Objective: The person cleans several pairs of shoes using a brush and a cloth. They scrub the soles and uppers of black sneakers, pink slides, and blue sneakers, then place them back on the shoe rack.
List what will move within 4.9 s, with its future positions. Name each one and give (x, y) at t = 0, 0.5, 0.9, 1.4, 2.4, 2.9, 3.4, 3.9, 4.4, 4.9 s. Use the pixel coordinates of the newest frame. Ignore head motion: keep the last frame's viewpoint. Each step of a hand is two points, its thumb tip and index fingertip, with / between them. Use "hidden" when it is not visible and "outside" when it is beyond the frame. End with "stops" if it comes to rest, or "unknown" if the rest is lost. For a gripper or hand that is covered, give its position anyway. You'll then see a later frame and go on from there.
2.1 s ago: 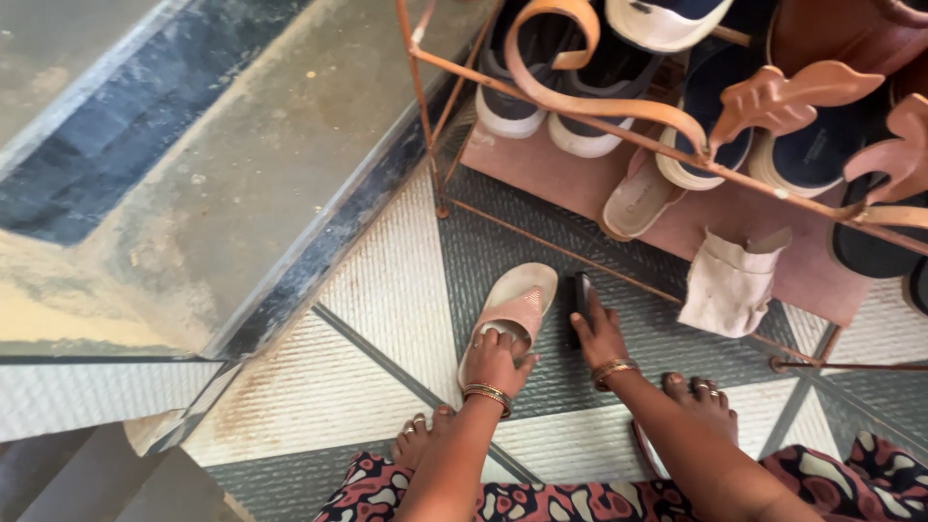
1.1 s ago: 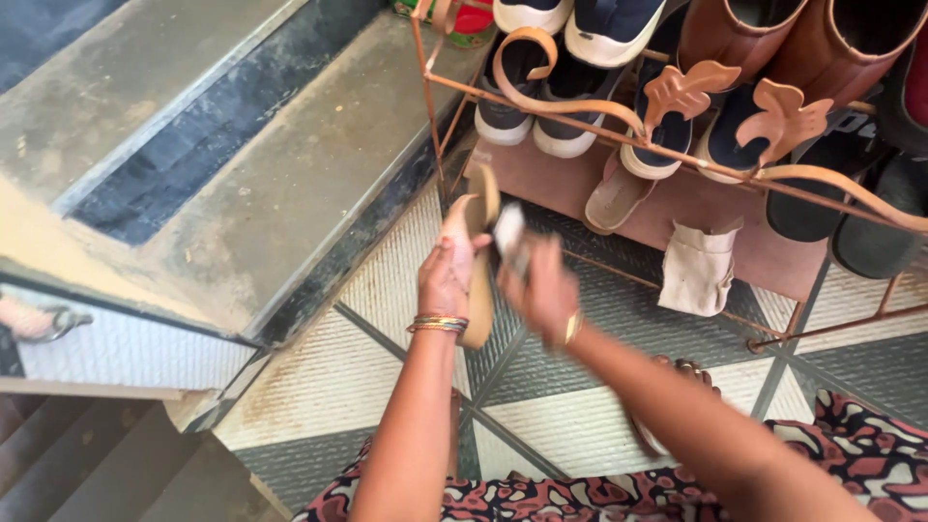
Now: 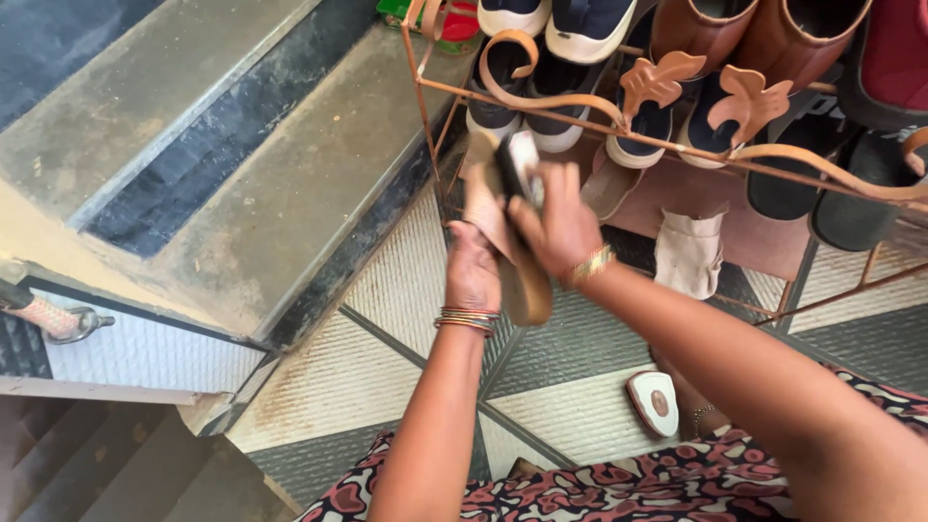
pink slide sandal: (505, 232) (464, 200) (502, 227) (512, 271) (467, 227) (511, 233) (523, 265) (510, 280) (501, 256) (532, 229)
black shoe brush: (522, 171) (533, 296) (541, 229) (531, 185) (586, 223) (610, 190) (551, 223) (579, 222) (559, 339) (582, 355)
left hand: (446, 223)/(486, 195) (406, 210)/(409, 181) (518, 240)/(483, 191) (528, 256)/(486, 206) (406, 206)/(387, 226) (443, 237)/(426, 263) (481, 246)/(532, 232) (483, 243)/(523, 233) (476, 246)/(486, 250) (529, 230)/(513, 230)
right hand: (515, 228)/(531, 195) (546, 281)/(548, 265) (555, 231)/(549, 211) (541, 220)/(541, 180) (569, 240)/(596, 212) (573, 229)/(607, 187) (541, 254)/(568, 206) (574, 242)/(592, 226) (545, 344)/(555, 316) (536, 269)/(538, 251)

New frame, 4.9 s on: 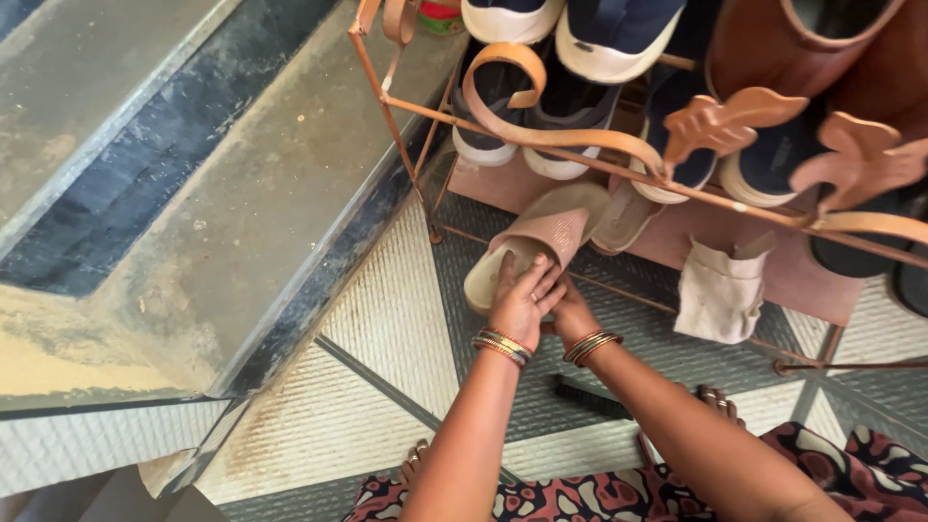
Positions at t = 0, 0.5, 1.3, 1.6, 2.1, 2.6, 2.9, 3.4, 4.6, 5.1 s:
pink slide sandal: (538, 244) (536, 229) (488, 179) (482, 175) (489, 172) (486, 174) (491, 173) (508, 187) stops
pink slide sandal: (626, 218) (626, 218) (592, 215) (545, 204) stops
black shoe brush: (589, 396) (589, 396) (589, 396) (589, 396) (589, 396) (589, 396) (589, 396) (589, 396) (629, 377) (686, 365)
off-white cloth: (721, 291) (721, 291) (721, 291) (721, 291) (714, 321) (683, 290) (665, 272) (638, 243) (730, 412) (728, 288)
left hand: (536, 260)/(516, 248) (499, 272)/(466, 274) (489, 218)/(464, 203) (497, 200)/(454, 192) (482, 197)/(471, 190) (485, 200)/(463, 195) (490, 201)/(467, 189) (570, 335)/(556, 311) (602, 390)/(582, 370) (672, 411)/(660, 388)
right hand: (541, 293)/(544, 267) (541, 265)/(550, 258) (614, 222)/(624, 214) (583, 202)/(591, 198) (701, 290)/(727, 275) (638, 234)/(636, 220) (689, 247)/(688, 228) (675, 274)/(670, 247) (702, 351)/(718, 353) (723, 296)/(753, 279)

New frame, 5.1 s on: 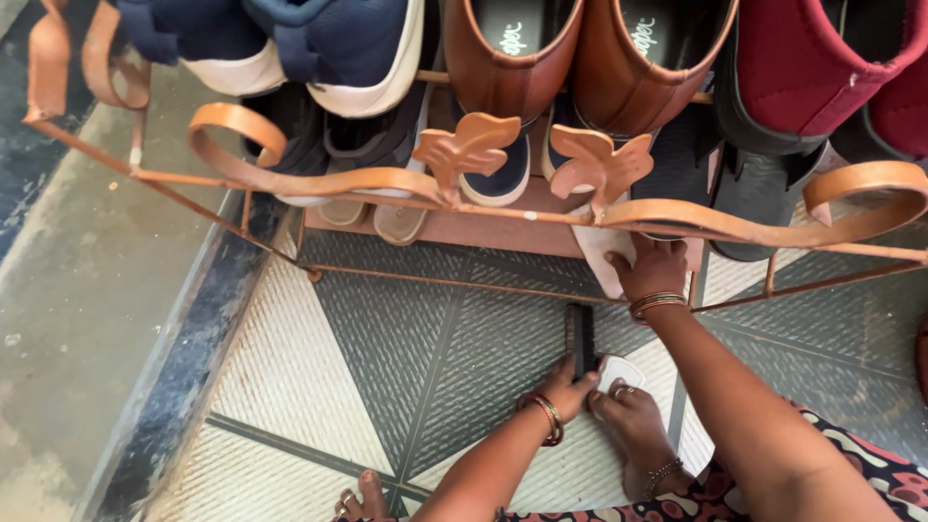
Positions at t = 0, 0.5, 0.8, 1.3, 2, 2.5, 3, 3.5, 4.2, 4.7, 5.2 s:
black shoe brush: (581, 342) (607, 352) stops
off-white cloth: (606, 255) (588, 223) (600, 231) stops
navy sneaker with white sole: (203, 38) (203, 38) (203, 38) (203, 38) outside outside (162, 156) (198, 398) (308, 357) (302, 356) (311, 365)
navy sneaker with white sole: (345, 49) (345, 49) (345, 49) (345, 49) outside outside (294, 237) (272, 508) (372, 363) (364, 373) (374, 377)
left hand: (594, 378)/(584, 355) (570, 385)/(558, 374) (530, 355)/(515, 336) (515, 186)/(526, 181) outside outside unknown
right hand: (616, 256)/(640, 233) (613, 237)/(623, 229) (513, 292)/(521, 277) (725, 163)/(673, 64) (714, 159)/(688, 65) (700, 138)/(679, 73) (704, 154)/(695, 82) (526, 415)/(479, 370) (444, 386)/(441, 372) (399, 404)/(420, 388) (411, 400)/(423, 348)

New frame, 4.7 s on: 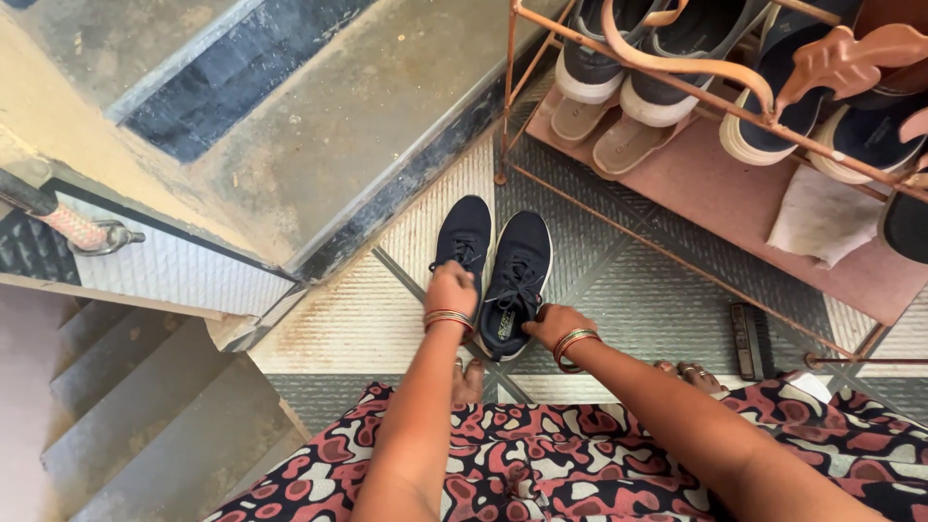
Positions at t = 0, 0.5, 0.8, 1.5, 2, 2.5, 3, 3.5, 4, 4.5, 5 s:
navy sneaker with white sole: (461, 254) (463, 264) (464, 264) (465, 268) (485, 233) (480, 237) (473, 242) (468, 247) (476, 266) (495, 266) (502, 274)
navy sneaker with white sole: (515, 284) (523, 289) (526, 288) (530, 308) (534, 319) (534, 319) (534, 319) (534, 319) (542, 313) (530, 329) (530, 329)
left hand: (466, 276)/(461, 280) (459, 289)/(445, 280) (438, 300)/(434, 279) (438, 264)/(427, 290) (463, 271)/(459, 257) (463, 241)/(452, 242) (447, 237)/(447, 232) (455, 238)/(438, 223) (462, 215)/(443, 241) (479, 231)/(469, 239) (492, 256)/(482, 242)
right hand: (525, 326)/(541, 324) (536, 327)/(558, 294) (547, 330)/(560, 295) (563, 348)/(563, 318) (568, 266)/(582, 237) (574, 242)/(575, 235) (563, 270)/(571, 264) (559, 296)/(553, 269) (561, 323)/(550, 304) (531, 256)/(519, 247) (520, 268)/(503, 254)

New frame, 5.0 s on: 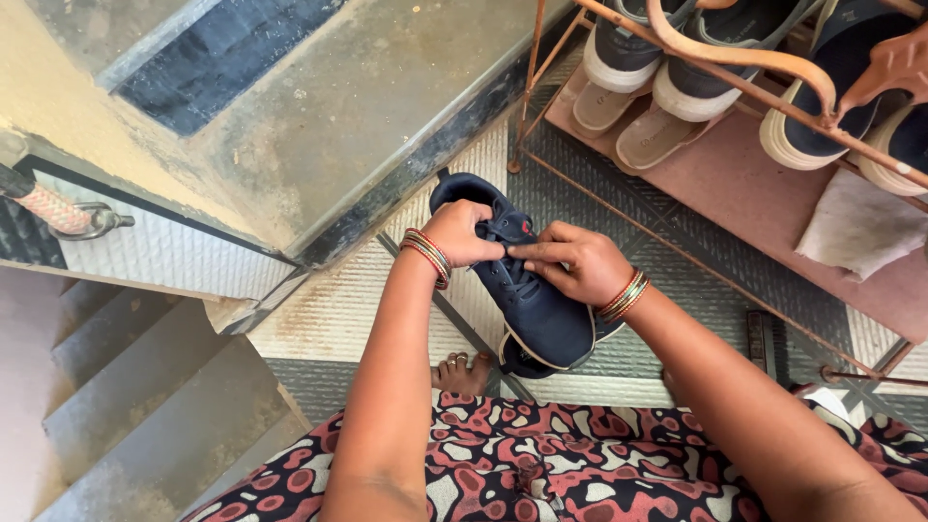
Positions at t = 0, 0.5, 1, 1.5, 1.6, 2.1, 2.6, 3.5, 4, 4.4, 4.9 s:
navy sneaker with white sole: (512, 273) (514, 269) (515, 260) (513, 256) (507, 251) (449, 259) (419, 242) (458, 269) (458, 269) (458, 270) (466, 272)
navy sneaker with white sole: (551, 355) (551, 355) (551, 355) (551, 355) (551, 355) (575, 321) (578, 297) (601, 274) (596, 277) (592, 276) (585, 276)
left hand: (500, 252)/(490, 237) (500, 253)/(496, 228) (495, 241)/(493, 219) (511, 241)/(490, 226) (505, 240)/(483, 221) (456, 254)/(440, 228) (434, 244)/(426, 229) (586, 298)/(592, 245) (566, 277)/(585, 250) (444, 233)/(447, 220) (457, 270)/(440, 250)
right hand: (532, 268)/(513, 252) (541, 269)/(536, 266) (545, 247)/(530, 228) (577, 243)/(565, 206) (596, 246)/(582, 221) (615, 320)/(584, 273) (578, 343)/(620, 308) (594, 293)/(621, 282) (601, 294)/(617, 287) (621, 275)/(634, 267) (583, 273)/(581, 249)

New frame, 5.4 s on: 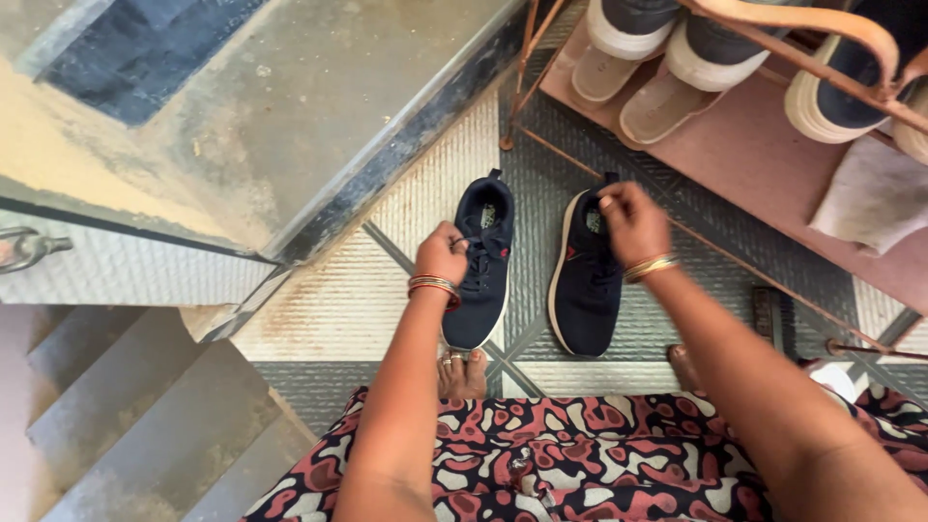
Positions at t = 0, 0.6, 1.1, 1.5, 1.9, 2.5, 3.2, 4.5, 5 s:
navy sneaker with white sole: (589, 271) (587, 302) (583, 299) (589, 298) (580, 295) (579, 296) (585, 299) stops
left hand: (466, 242)/(458, 237) (546, 280)/(564, 257) (555, 284)/(556, 266) (549, 277)/(548, 265) (560, 295)/(550, 298) (485, 322)/(477, 318) (568, 279)/(568, 271) (477, 206)/(452, 201) (568, 275)/(569, 262)
right hand: (603, 206)/(605, 200) (603, 285)/(583, 258) (591, 276)/(593, 258) (590, 273)/(588, 253) (589, 257)/(593, 253) (718, 207)/(744, 198) (582, 288)/(584, 277) (666, 196)/(682, 164) (591, 279)/(590, 268)

